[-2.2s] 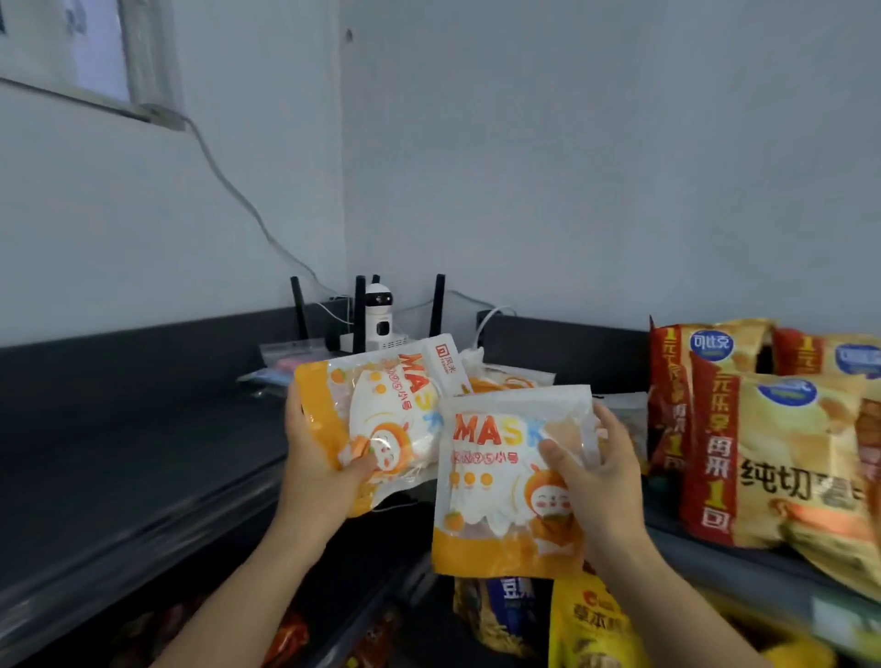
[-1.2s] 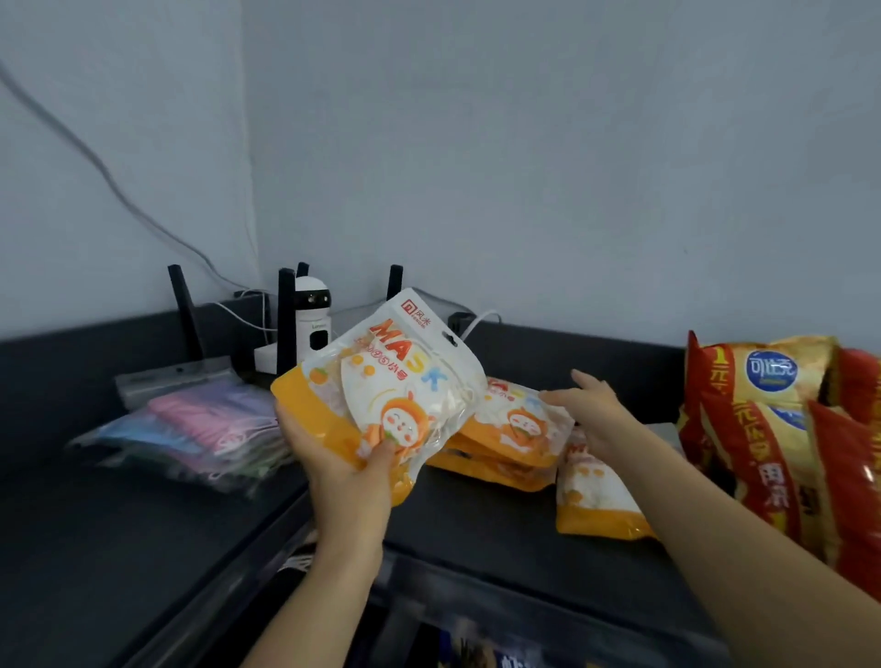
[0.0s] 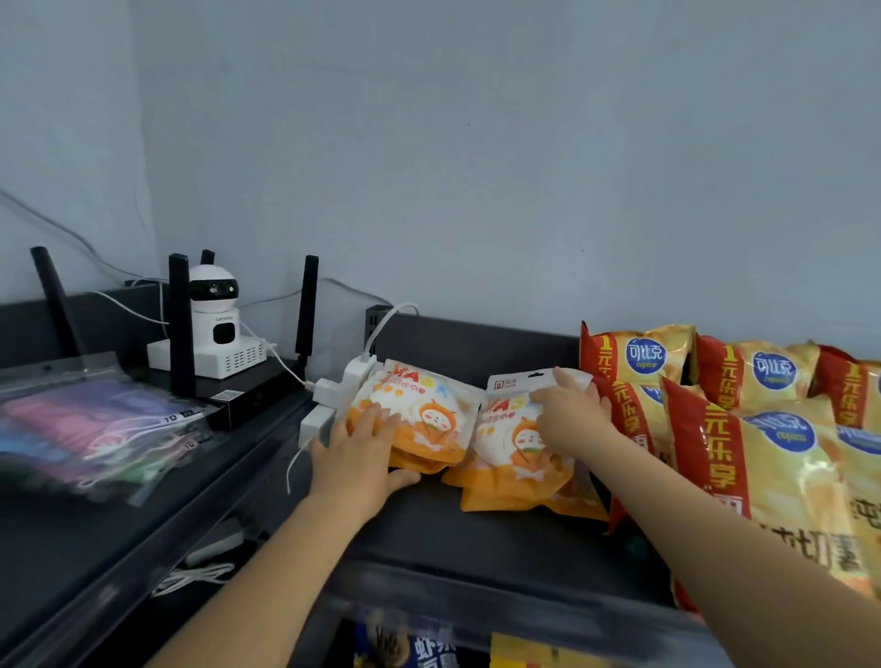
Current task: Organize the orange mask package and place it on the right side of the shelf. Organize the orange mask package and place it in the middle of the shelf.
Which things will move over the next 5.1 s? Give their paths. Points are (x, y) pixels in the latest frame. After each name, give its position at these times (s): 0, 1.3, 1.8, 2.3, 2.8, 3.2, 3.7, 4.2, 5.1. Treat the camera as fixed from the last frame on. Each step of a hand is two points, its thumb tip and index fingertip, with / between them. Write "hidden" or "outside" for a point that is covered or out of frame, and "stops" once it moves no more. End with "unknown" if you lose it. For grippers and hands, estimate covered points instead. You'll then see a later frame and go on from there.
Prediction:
left hand: (421, 467)/(398, 404) (214, 468)/(187, 399) unknown
right hand: (552, 421)/(529, 390) (245, 445)/(254, 375) outside unknown

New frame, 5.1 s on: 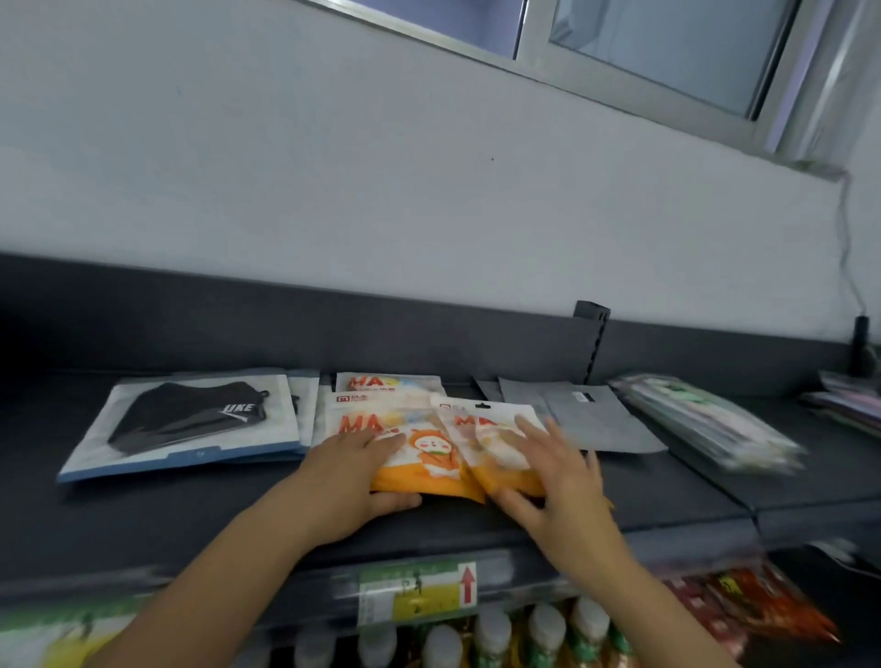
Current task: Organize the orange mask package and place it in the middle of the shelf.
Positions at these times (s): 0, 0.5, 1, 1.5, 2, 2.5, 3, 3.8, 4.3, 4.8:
orange and white mask package: (399, 448) (376, 444) (401, 460) (404, 460) (414, 455) (426, 388) (369, 311) (269, 386) (256, 385) (264, 373)
orange and white mask package: (493, 442) (467, 440) (423, 433) (424, 433) (438, 436) (419, 372) (355, 291) (254, 386) (249, 384) (254, 375)
orange and white mask package: (390, 384) (390, 384) (390, 384) (390, 384) (390, 384) (390, 384) (390, 384) (386, 400) (389, 392) (417, 327)
black mask package with gray back: (581, 416) (581, 416) (580, 414) (570, 406) (549, 416) (510, 435) (515, 437) (530, 448) stops
left hand: (424, 498)/(410, 423) (426, 504)/(394, 400) (423, 499)/(428, 420) (423, 498)/(428, 418) (400, 481)/(436, 415) (401, 422)/(407, 359) (343, 365)/(327, 296) (224, 420)/(251, 377) (228, 411)/(246, 364) (223, 408)/(246, 358)
right hand: (483, 477)/(487, 429) (462, 491)/(464, 433) (528, 448)/(538, 399) (599, 426)/(610, 443) (558, 450)/(558, 457) (502, 468)/(503, 437) (494, 472)/(502, 457) (354, 439)/(390, 392) (395, 404)/(383, 382) (448, 353)/(428, 322)

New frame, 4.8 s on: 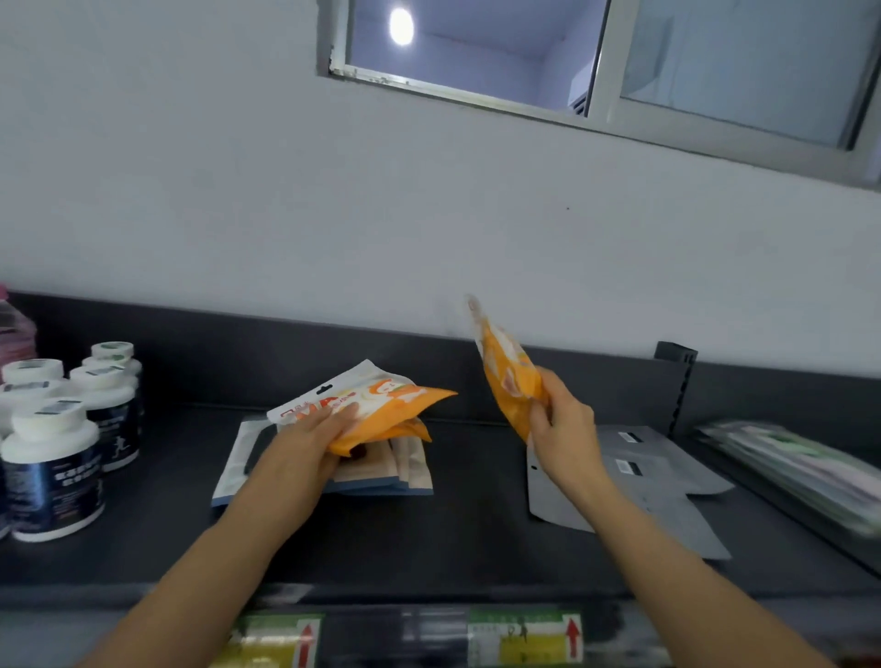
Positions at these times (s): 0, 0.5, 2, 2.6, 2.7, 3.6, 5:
orange and white mask package: (362, 412) (508, 351) outside outside outside outside outside
orange and white mask package: (355, 413) (495, 364) outside outside outside outside outside
orange and white mask package: (507, 372) (727, 413) outside outside outside outside outside
left hand: (335, 444)/(354, 398) (458, 423)/(484, 363) outside outside outside outside outside
right hand: (538, 397)/(517, 367) (722, 494)/(697, 427) outside outside outside outside outside

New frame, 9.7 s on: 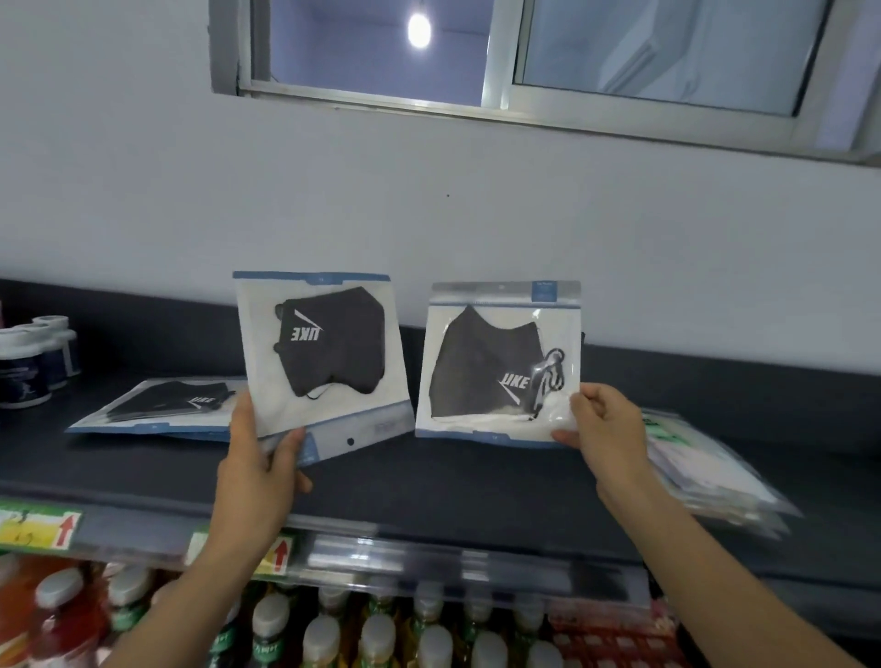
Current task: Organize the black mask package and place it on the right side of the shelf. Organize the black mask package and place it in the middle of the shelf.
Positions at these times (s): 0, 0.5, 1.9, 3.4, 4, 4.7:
black mask package with gray back: (325, 362) (465, 376) (777, 371) outside stops
black mask package with gray back: (498, 364) (630, 394) outside outside outside hidden
left hand: (299, 426)/(267, 383) (439, 444)/(413, 394) (795, 430)/(765, 380) outside (752, 507)/(747, 450) (250, 535)/(240, 450)
right hand: (578, 395)/(568, 389) (728, 453)/(711, 440) outside outside outside (446, 488)/(445, 423)

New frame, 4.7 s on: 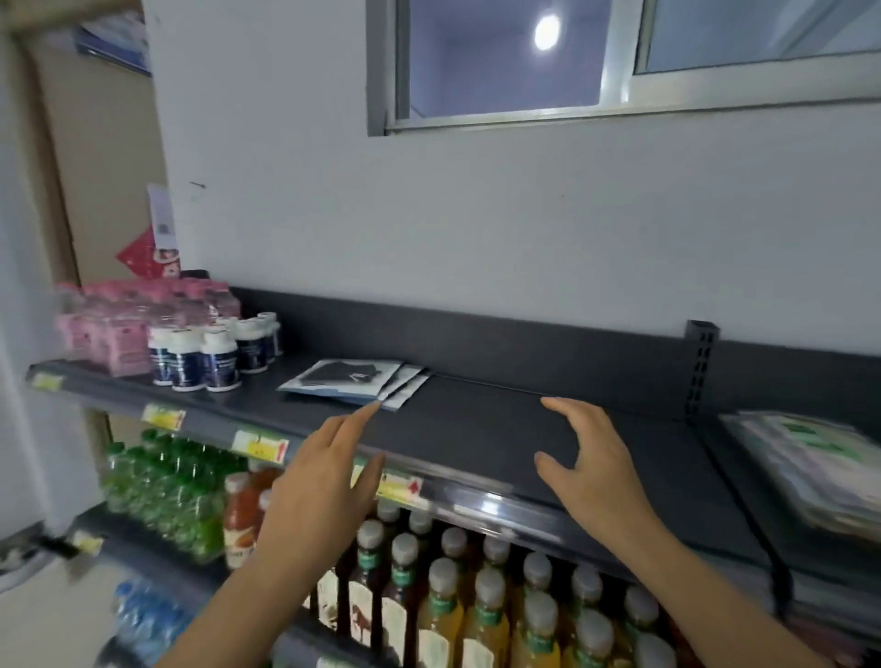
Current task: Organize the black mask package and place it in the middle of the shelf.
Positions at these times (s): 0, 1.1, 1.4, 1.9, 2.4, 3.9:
stack of black mask packages: (352, 380) (352, 380) (374, 399) (386, 407) (421, 381) outside
left hand: (385, 459)/(379, 398) (305, 402)/(312, 354) (322, 402)/(337, 373) (312, 399)/(333, 387) (348, 390)/(353, 333) outside
right hand: (535, 448)/(536, 393) (376, 374)/(396, 344) (381, 371)/(408, 357) (367, 394)/(401, 381) (385, 376)/(406, 323) unknown

